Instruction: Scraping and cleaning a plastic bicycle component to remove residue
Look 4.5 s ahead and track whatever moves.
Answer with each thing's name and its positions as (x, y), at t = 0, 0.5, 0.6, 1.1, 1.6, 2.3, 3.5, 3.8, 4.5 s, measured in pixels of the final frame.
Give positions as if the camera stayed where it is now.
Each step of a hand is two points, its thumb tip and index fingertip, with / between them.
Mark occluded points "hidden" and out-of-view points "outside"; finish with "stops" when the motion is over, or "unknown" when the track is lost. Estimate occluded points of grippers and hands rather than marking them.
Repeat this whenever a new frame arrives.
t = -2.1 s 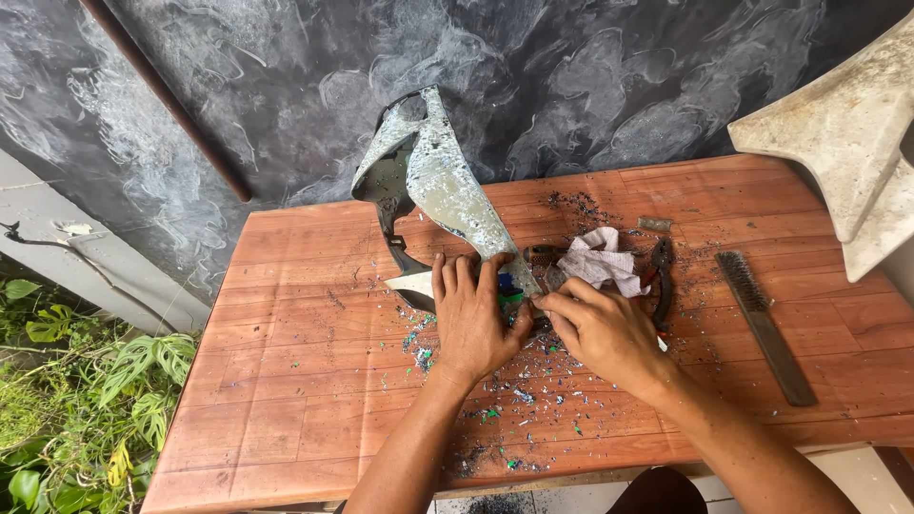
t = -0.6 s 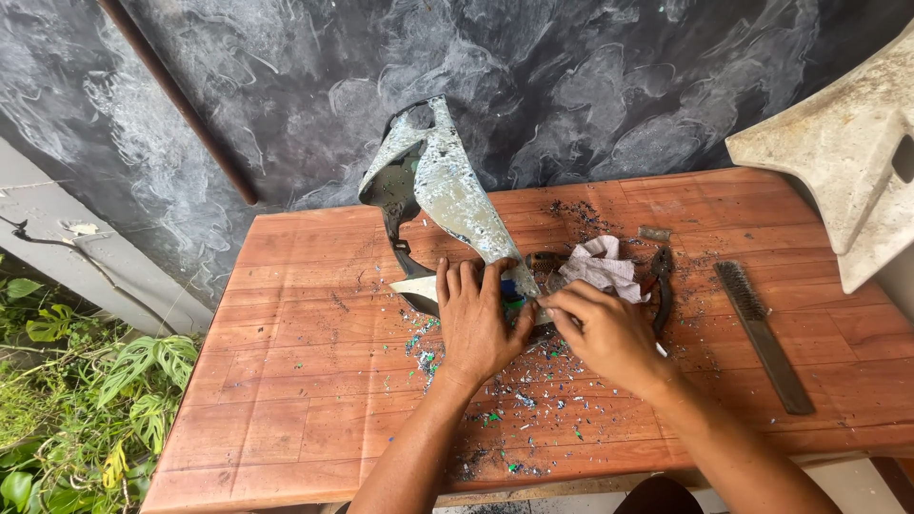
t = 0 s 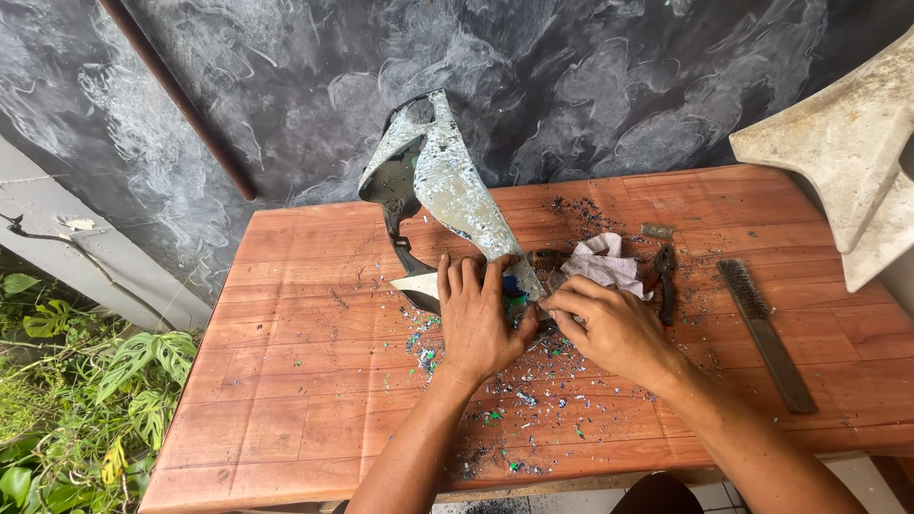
left hand: (534, 314)/(512, 262) (534, 321)/(513, 264) (534, 319)/(512, 263) (530, 313)/(510, 262) (529, 309)/(510, 261) (528, 308)/(509, 261) (534, 315)/(511, 264) (527, 302)/(509, 261) (525, 350)/(512, 257)
right hand: (558, 313)/(548, 313) (559, 312)/(550, 315) (557, 312)/(547, 314) (555, 314)/(546, 315) (554, 310)/(546, 310) (552, 309)/(544, 310) (557, 307)/(551, 310) (550, 304)/(540, 305) (545, 310)/(532, 302)

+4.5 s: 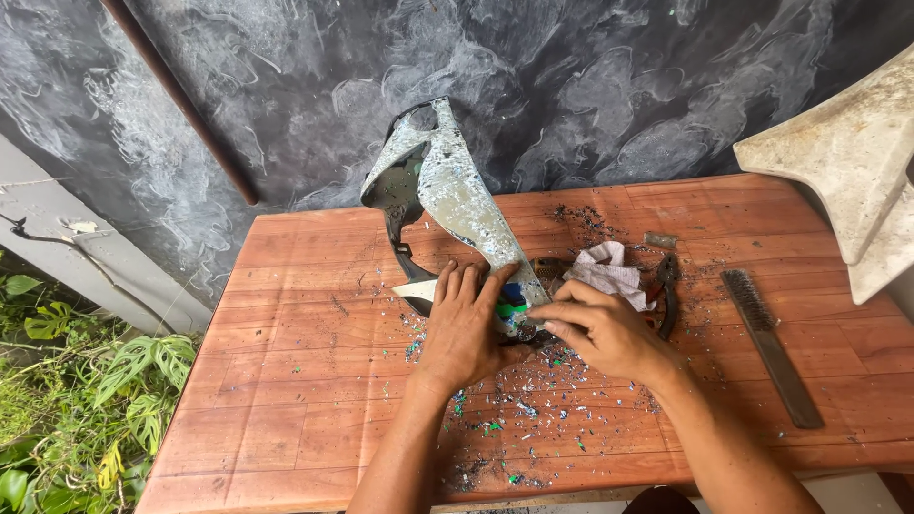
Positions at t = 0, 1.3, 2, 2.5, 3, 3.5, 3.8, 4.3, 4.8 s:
small metal scraper blade: (533, 321) (534, 279) (533, 277) (531, 282) (532, 281) (529, 279) (529, 283) (539, 284) (532, 288)
right hand: (545, 319)/(533, 311) (544, 275)/(536, 272) (546, 276)/(537, 272) (543, 278)/(533, 279) (539, 277)/(532, 279) (538, 278)/(529, 280) (539, 277)/(533, 281) (546, 286)/(539, 283) (545, 286)/(534, 287)

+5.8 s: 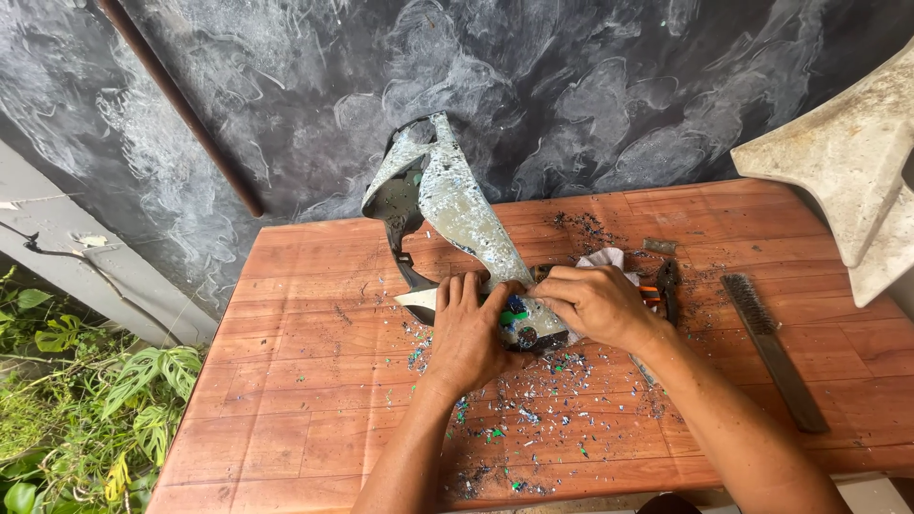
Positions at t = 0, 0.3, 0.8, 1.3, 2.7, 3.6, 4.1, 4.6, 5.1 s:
small metal scraper blade: (530, 298) (557, 275) (550, 323) (544, 322) (546, 295) (540, 326) (537, 321) stops
left hand: (529, 362)/(516, 290) (545, 328)/(510, 282) (534, 334)/(512, 279) (534, 327)/(509, 283) (527, 314)/(508, 283) (531, 331)/(508, 282) (528, 325)/(507, 281) (527, 331)/(507, 281) (528, 323)/(506, 280)
right hand: (542, 294)/(533, 298) (575, 284)/(554, 266) (562, 323)/(546, 317) (556, 322)/(548, 324) (559, 299)/(547, 295) (553, 324)/(544, 325) (547, 323)/(538, 321) stops

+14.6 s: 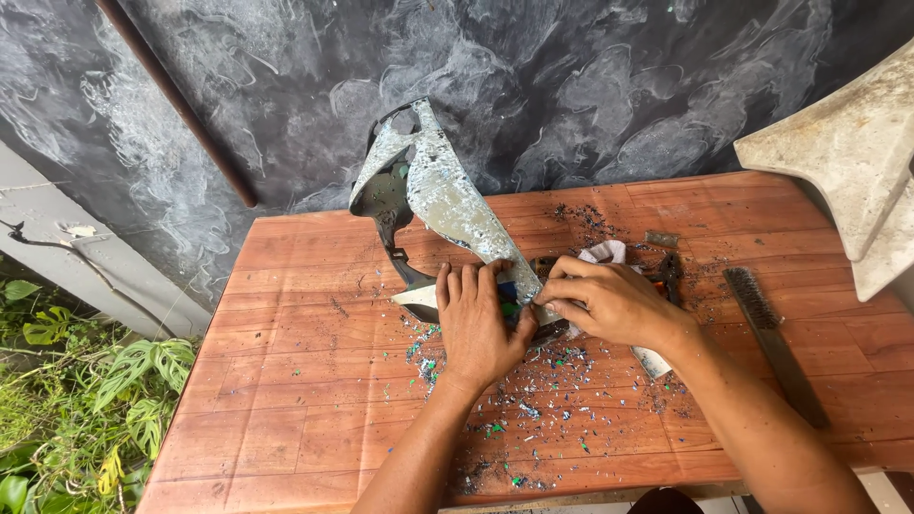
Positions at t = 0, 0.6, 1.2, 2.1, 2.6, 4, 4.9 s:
gray plastic fairing with flaking paint: (450, 213) (448, 211) (453, 208) (454, 213) (473, 207) stops
small metal scraper blade: (543, 311) (529, 294) (550, 286) (538, 301) (551, 307) (526, 315) (525, 314)
left hand: (531, 314)/(506, 267) (521, 300)/(502, 268) (505, 294)/(497, 269) (523, 337)/(484, 280) (521, 334)/(497, 263) (529, 325)/(491, 271) (527, 325)/(491, 269)
right hand: (555, 300)/(545, 304) (545, 297)/(535, 297) (552, 303)/(549, 274) (566, 311)/(541, 298) (554, 324)/(551, 302) (546, 322)/(535, 317) (545, 320)/(538, 318)

